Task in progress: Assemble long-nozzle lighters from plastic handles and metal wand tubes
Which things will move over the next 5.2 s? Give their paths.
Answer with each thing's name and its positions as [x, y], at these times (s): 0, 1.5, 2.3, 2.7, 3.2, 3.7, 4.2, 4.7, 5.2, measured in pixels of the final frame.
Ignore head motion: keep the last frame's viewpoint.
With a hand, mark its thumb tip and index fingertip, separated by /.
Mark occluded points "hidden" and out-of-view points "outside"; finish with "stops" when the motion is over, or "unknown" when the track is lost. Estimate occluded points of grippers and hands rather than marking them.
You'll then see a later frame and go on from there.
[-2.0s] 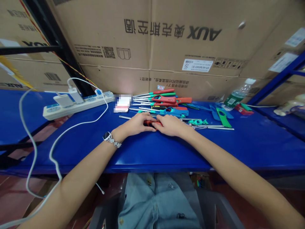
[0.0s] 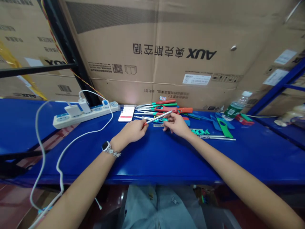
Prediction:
orange long-nozzle lighter: [144, 124] [146, 129] [158, 126] [162, 122] [162, 123] [169, 125] [180, 113] [166, 104] [164, 102]
left hand: [148, 125]/[146, 130] [154, 128]/[149, 133] [158, 133]/[162, 121] [154, 130]/[157, 121] [151, 129]/[150, 131] [156, 133]/[158, 132] [168, 130]/[170, 113] [158, 107]/[160, 107] [154, 103]/[155, 102]
right hand: [161, 123]/[161, 120] [174, 117]/[177, 121] [154, 126]/[158, 126] [168, 118]/[166, 119] [168, 117]/[170, 121] [159, 124]/[160, 126] [169, 114]/[168, 125] [172, 111]/[178, 112] [169, 101]/[170, 103]

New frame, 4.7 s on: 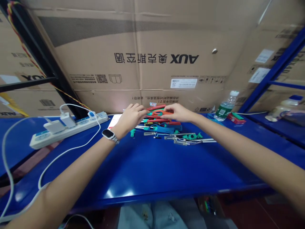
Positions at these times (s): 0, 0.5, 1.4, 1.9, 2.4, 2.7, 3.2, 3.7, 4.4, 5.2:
orange long-nozzle lighter: [153, 111] [152, 108] [137, 145] [140, 149] [137, 147] [132, 148] [129, 150] stops
black and yellow screwdriver: hidden hidden hidden [148, 121] [149, 121] [145, 108] [147, 127] [152, 126] [169, 125] [165, 127]
left hand: [146, 115]/[148, 114] [142, 110]/[144, 109] [148, 146]/[148, 143] [149, 151]/[148, 145] [146, 150]/[144, 147] [142, 143]/[139, 148] [124, 131]/[125, 135] [130, 136]/[130, 136] [146, 151]/[144, 146] [147, 151]/[144, 146]
right hand: [160, 118]/[167, 119] [157, 107]/[159, 109] [163, 126]/[160, 126] [153, 124]/[152, 122] [152, 126]/[151, 122] [145, 113]/[145, 109] [135, 130]/[141, 129] [140, 127]/[146, 127] [158, 121]/[164, 127] [155, 125]/[160, 129]

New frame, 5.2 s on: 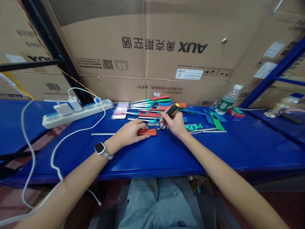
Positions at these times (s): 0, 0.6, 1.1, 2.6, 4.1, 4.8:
black and yellow screwdriver: [169, 113] [163, 113] [158, 110] [158, 112] [158, 111] [156, 111]
left hand: [150, 136]/[147, 132] [154, 116]/[155, 113] [162, 102]/[163, 102] [167, 101]/[162, 99] [163, 100]/[168, 99] [163, 101]/[162, 99]
right hand: [160, 111]/[163, 116] [151, 114]/[157, 116] [148, 116]/[152, 119] [150, 116]/[159, 118] [152, 118]/[153, 120] [149, 119]/[155, 120]

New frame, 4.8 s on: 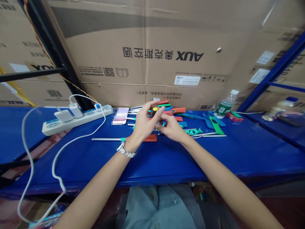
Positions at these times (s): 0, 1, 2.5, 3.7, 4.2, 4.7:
orange long-nozzle lighter: [133, 139] [133, 136] [134, 141] [131, 140] [132, 142] [144, 129]
black and yellow screwdriver: [156, 117] [162, 117] [161, 136] stops
red long-nozzle lighter: hidden [147, 119] [151, 111] [155, 115] [156, 118] [161, 116]
left hand: [163, 108]/[162, 105] [155, 139]/[152, 137] [152, 144]/[150, 140] [125, 122]/[127, 119] [145, 147]/[145, 142] [156, 133]/[154, 128]
right hand: [150, 125]/[155, 125] [152, 123]/[158, 120] [150, 115]/[153, 116] [154, 118]/[153, 116] [162, 120]/[158, 120] [156, 129]/[156, 128]

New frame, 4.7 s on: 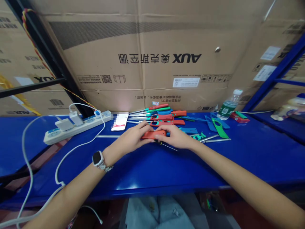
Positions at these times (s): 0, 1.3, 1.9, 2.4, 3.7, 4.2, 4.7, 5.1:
orange long-nozzle lighter: [142, 135] [153, 110] stops
blue long-nozzle lighter: [159, 133] [159, 133] [160, 129] [161, 117] [163, 118] [162, 121] [158, 119] [158, 119]
left hand: [154, 140]/[153, 134] [155, 113]/[157, 109] [159, 132]/[161, 128] [156, 118]/[159, 117] [153, 120]/[154, 120] [152, 122]/[154, 122] [157, 126]/[158, 126] [183, 126]/[183, 127]
right hand: [155, 136]/[155, 135] [175, 117]/[172, 117] [175, 133]/[173, 129] [171, 117]/[169, 116] [177, 120]/[174, 115] [177, 126]/[175, 120] [182, 128]/[179, 124] [206, 128]/[203, 127]

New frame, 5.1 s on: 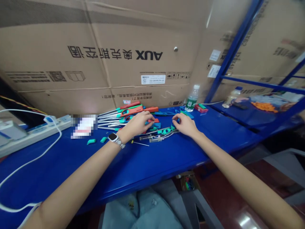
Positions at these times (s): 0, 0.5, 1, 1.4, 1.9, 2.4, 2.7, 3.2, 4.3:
bunch of green and blue handle shells: [183, 116] [182, 112] [184, 115] [183, 114] [184, 112] [185, 114] [185, 111] [161, 109] [175, 103]
blue handle shell: [166, 113] [170, 112] [171, 112] [172, 112] [175, 109] [178, 112] [175, 106] [147, 106] [142, 109]
left hand: [153, 122]/[154, 123] [166, 115]/[168, 114] [166, 115]/[168, 113] [169, 114]/[168, 114] [172, 114]/[173, 112] [173, 118]/[176, 117] [168, 107]/[171, 108] [144, 108]/[145, 108] [135, 111]/[138, 108]
right hand: [174, 121]/[172, 121] [176, 119]/[178, 119] [182, 117]/[185, 111] [179, 115]/[182, 115] [181, 112]/[180, 112] [181, 113]/[183, 113] [179, 111]/[181, 112] [163, 118]/[164, 113] [176, 111]/[175, 108]

